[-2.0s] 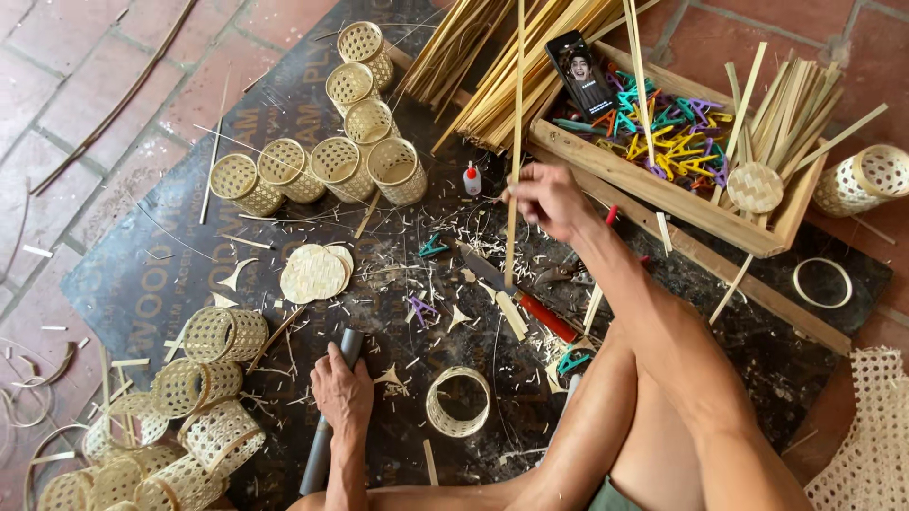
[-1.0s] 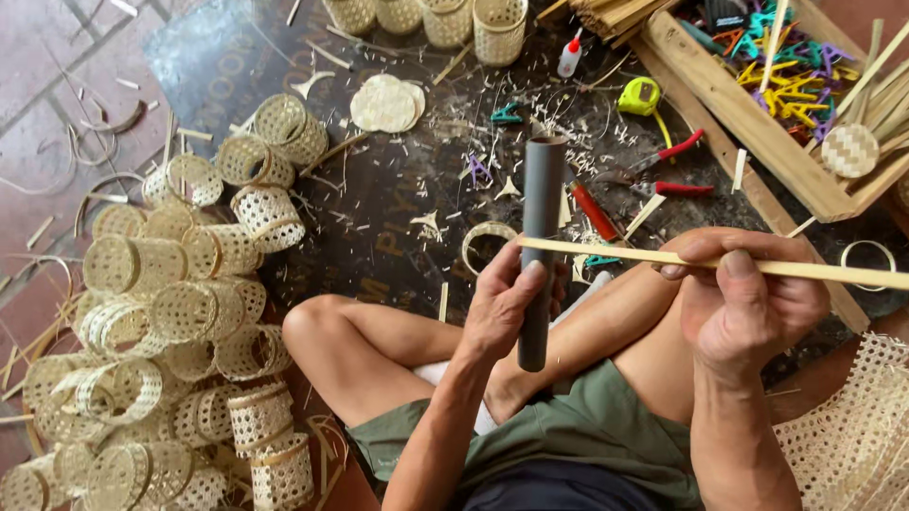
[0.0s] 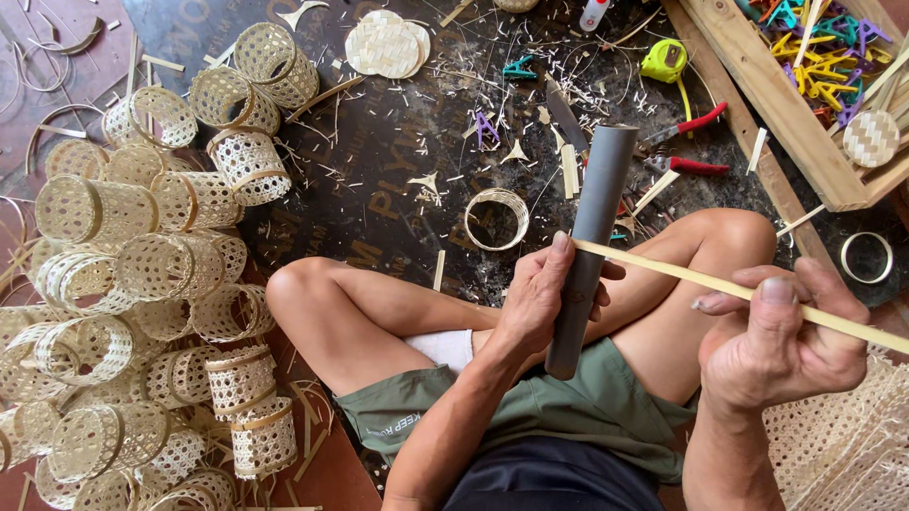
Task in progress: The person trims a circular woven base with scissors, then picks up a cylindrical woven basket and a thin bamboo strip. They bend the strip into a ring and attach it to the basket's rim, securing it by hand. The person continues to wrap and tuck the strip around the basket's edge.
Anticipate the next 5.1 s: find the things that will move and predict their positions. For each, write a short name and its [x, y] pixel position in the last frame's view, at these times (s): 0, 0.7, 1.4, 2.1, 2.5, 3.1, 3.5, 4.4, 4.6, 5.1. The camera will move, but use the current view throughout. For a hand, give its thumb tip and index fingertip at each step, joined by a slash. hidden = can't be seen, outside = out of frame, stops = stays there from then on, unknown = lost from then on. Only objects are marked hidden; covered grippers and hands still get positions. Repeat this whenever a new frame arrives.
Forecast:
thin bamboo strip: [739, 292] [748, 317] [631, 200] [683, 228] [609, 256] [682, 205] [604, 231] [612, 284] [596, 213] [574, 288]
gray plastic pipe: [588, 251] [566, 270] [665, 391] [568, 258] [648, 345] [535, 227] [600, 311] [589, 328] [514, 229] [557, 298]
left hand: [560, 235]/[603, 264] [535, 267]/[594, 280] [617, 363]/[621, 377] [524, 226]/[589, 261] [600, 337]/[630, 345] [512, 196]/[549, 211] [589, 292]/[611, 286] [576, 310]/[595, 286] [519, 236]/[515, 205] [545, 296]/[574, 269]
right hand: [781, 287]/[801, 271] outside [603, 52]/[567, 76] [849, 174]/[801, 160] [542, 144]/[512, 143] [770, 208]/[752, 185] [571, 168]/[560, 166] [579, 215]/[564, 215] [599, 223]/[596, 212] [613, 178]/[588, 171]

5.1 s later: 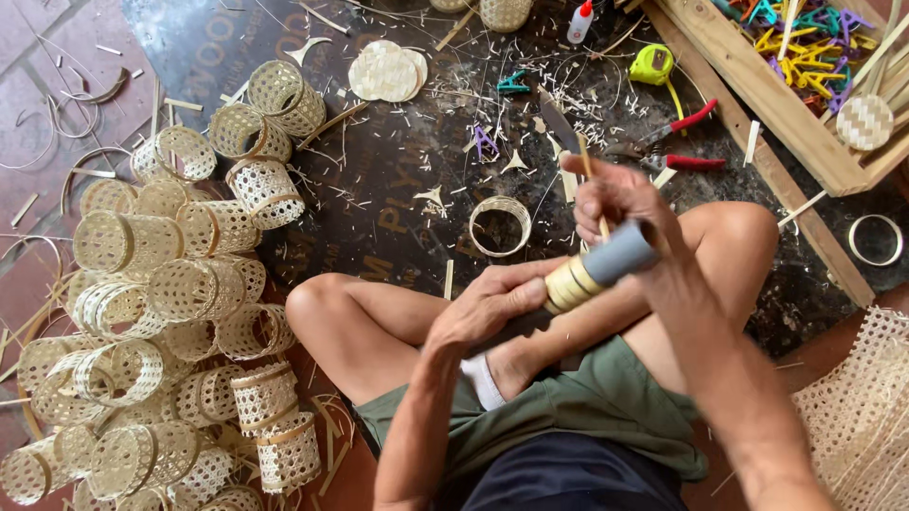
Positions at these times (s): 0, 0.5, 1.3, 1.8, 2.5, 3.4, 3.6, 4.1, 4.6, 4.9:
thin bamboo strip: [572, 281] [528, 205] [567, 309] [548, 389] [438, 215] [474, 88] [456, 66] [421, 201] [372, 216] [246, 281]
gray plastic pipe: [557, 291] [483, 251] [555, 342] [544, 378] [440, 266] [330, 203] [343, 195] [370, 202] stops
left hand: [544, 288]/[571, 263] [511, 243]/[496, 203] [552, 320]/[595, 334] [545, 387]/[557, 437] [427, 257]/[452, 255] [358, 182]/[331, 181] [365, 172]/[343, 163] [447, 256]/[467, 233] [456, 277]/[466, 278] [422, 246]/[431, 232]
right hand: [602, 176]/[578, 171] [599, 231]/[586, 222] [624, 270]/[596, 222] [592, 339]/[513, 322] [503, 230]/[505, 195] [635, 176]/[601, 171] [652, 171]/[615, 169] [622, 140]/[598, 152] [621, 105]/[618, 97] [657, 151]/[658, 136]

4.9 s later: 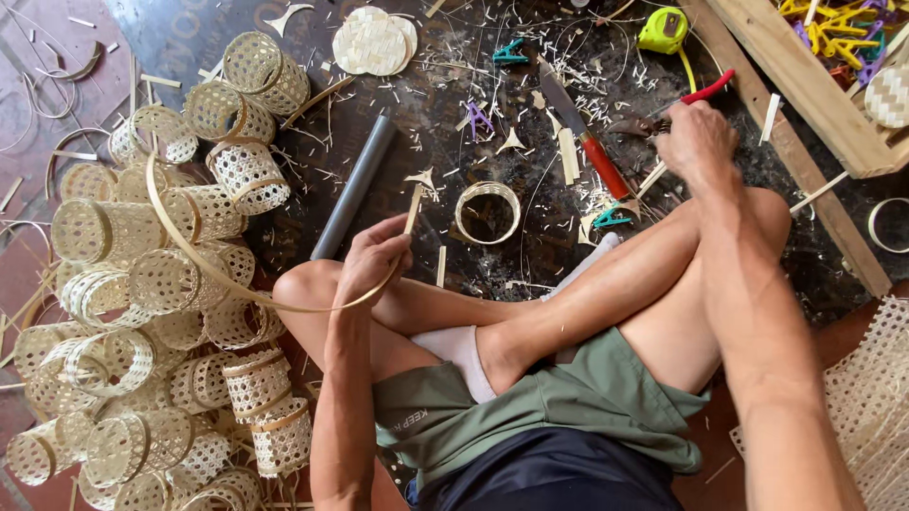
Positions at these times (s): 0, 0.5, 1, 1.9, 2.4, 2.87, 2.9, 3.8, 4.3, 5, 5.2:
thin bamboo strip: [220, 277] [234, 276] [214, 326] [240, 330] [229, 372] [231, 378] [232, 377] [582, 293] [622, 276] [696, 269] [665, 275]
red-handled pruning shears: [682, 116] [701, 129] [591, 203] [578, 220] [498, 260] [504, 253] [510, 243] [641, 156] stops
cylindrical woven basket: [489, 213] [489, 213] [489, 213] [489, 213] [489, 213] [489, 213] [489, 213] [489, 213] [489, 213] [489, 213] [461, 211]
left hand: [408, 236]/[418, 221] [424, 217]/[429, 218] [424, 215]/[430, 207] [440, 231]/[444, 230] [427, 253]/[432, 248] [427, 254]/[431, 251] [426, 255]/[430, 251] [392, 239]/[387, 231] [439, 205]/[446, 193] [444, 210]/[441, 198] [433, 219]/[425, 206]
right hand: [663, 131]/[664, 114] [656, 160]/[667, 121] [604, 137]/[602, 142] [559, 242]/[549, 207] [489, 286]/[478, 251] [497, 272]/[488, 251] [502, 259]/[492, 235] [575, 295]/[560, 258] [666, 254]/[684, 223] [719, 257]/[743, 225] [715, 261]/[737, 229]

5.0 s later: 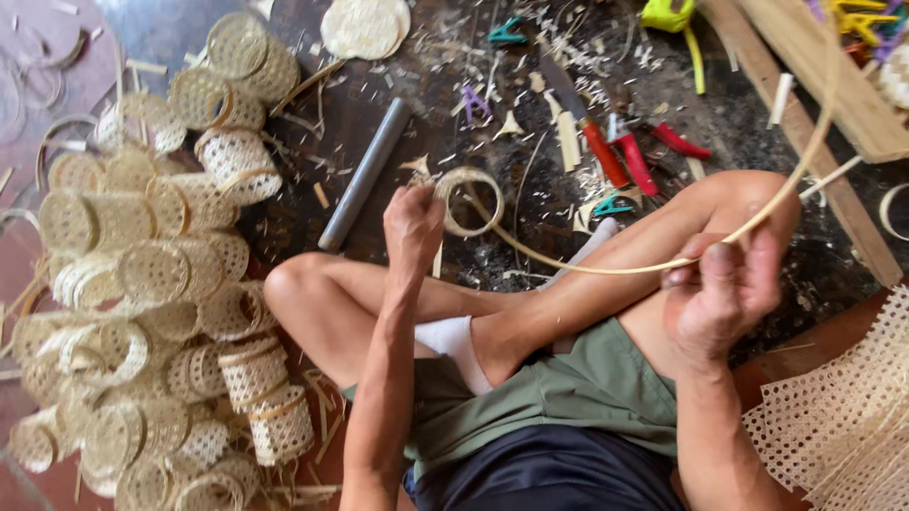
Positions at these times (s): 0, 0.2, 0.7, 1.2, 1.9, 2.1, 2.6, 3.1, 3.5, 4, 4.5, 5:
thin bamboo strip: [696, 260] [664, 266] [644, 273] [622, 299] [574, 135] [563, 194] [541, 267] [527, 270] [513, 267] [510, 265] [508, 290] [623, 242]
cylindrical woven basket: [469, 202] [454, 199] [455, 213] [471, 199] [471, 199] [471, 199] [471, 199] [471, 199] [471, 199] [472, 202] [471, 202] [578, 215]
left hand: [438, 199]/[434, 186] [426, 208]/[418, 194] [427, 197]/[429, 183] [421, 235]/[440, 228] [449, 265]/[459, 253] [448, 244]/[455, 229] [465, 234]/[471, 216] [466, 229]/[470, 215] [470, 218]/[468, 213] [462, 232]/[469, 217] [459, 264]/[465, 246] [561, 281]/[575, 263]
right hand: [720, 248]/[747, 214] [716, 252]/[740, 218] [700, 246]/[729, 210] [683, 273]/[714, 232] [521, 126]/[512, 115] [518, 160]/[508, 150] [549, 244]/[529, 232] [545, 259]/[523, 246] [530, 260]/[511, 248] [526, 258]/[510, 246] [520, 322]/[499, 299] [584, 341]/[569, 321]

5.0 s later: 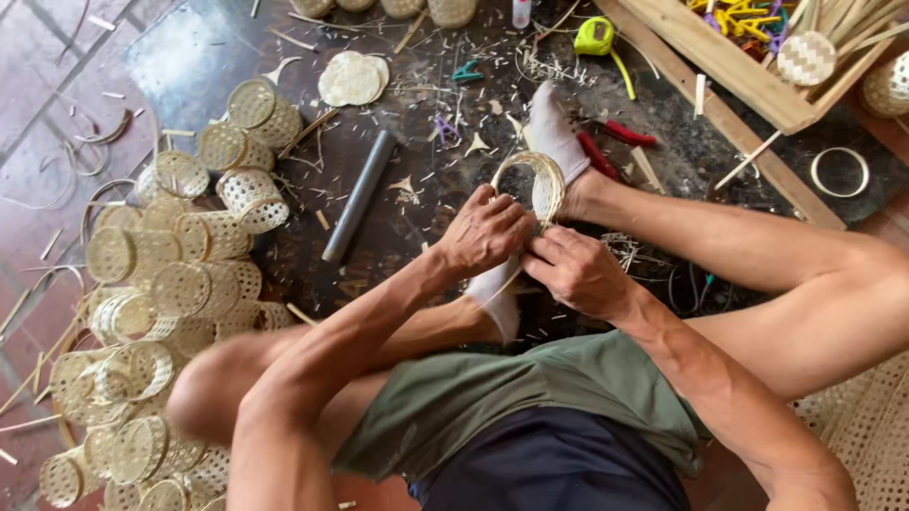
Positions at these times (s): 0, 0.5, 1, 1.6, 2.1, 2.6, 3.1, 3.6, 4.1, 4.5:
thin bamboo strip: [557, 192] [490, 235] [488, 218] [490, 190] [476, 211] [476, 215] [471, 216] [472, 215] [476, 216] [479, 219]
cylindrical woven basket: [528, 189] [484, 209] [477, 206] [476, 202] [475, 200] [476, 215] [473, 203] [474, 199] [474, 197] [475, 205]
left hand: [517, 238]/[526, 220] [481, 246]/[485, 228] [473, 239]/[477, 217] [467, 227]/[466, 219] [461, 219]/[467, 210] [462, 225]/[469, 211] [462, 227]/[468, 213] stops
right hand: [538, 276]/[523, 260] [498, 261]/[489, 252] [492, 244]/[480, 234] [474, 230]/[469, 220] [487, 217]/[486, 211] [465, 185]/[470, 179] [478, 189]/[479, 189] [489, 222]/[487, 213] [495, 225]/[492, 210] [497, 213]/[489, 208]

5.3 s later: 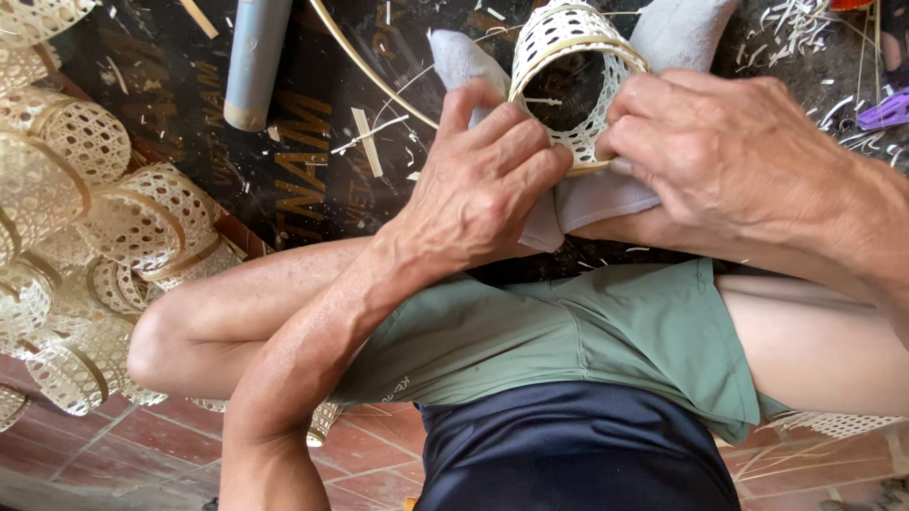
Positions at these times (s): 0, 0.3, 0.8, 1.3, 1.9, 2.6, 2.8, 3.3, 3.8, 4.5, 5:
thin bamboo strip: [582, 168] [583, 179] [563, 182] [586, 187] [604, 171] [594, 190] [604, 263] [612, 396] [535, 397] [491, 438] hidden
left hand: [545, 185]/[567, 156] [540, 182]/[555, 170] [527, 187]/[535, 178] [569, 197]/[568, 188] [606, 193]/[599, 191] [581, 210]/[590, 190] [596, 286]/[607, 269] [575, 478]/[579, 418] [509, 487]/[505, 415] [471, 478]/[482, 432] unknown
right hand: [614, 208]/[618, 152] [642, 170]/[617, 157] [615, 179]/[602, 164] [618, 188]/[606, 178] [624, 188]/[612, 173] [619, 210]/[613, 198] [620, 282]/[627, 263] [681, 370]/[662, 342] [652, 401]/[638, 370] [513, 463]/[509, 417] outside

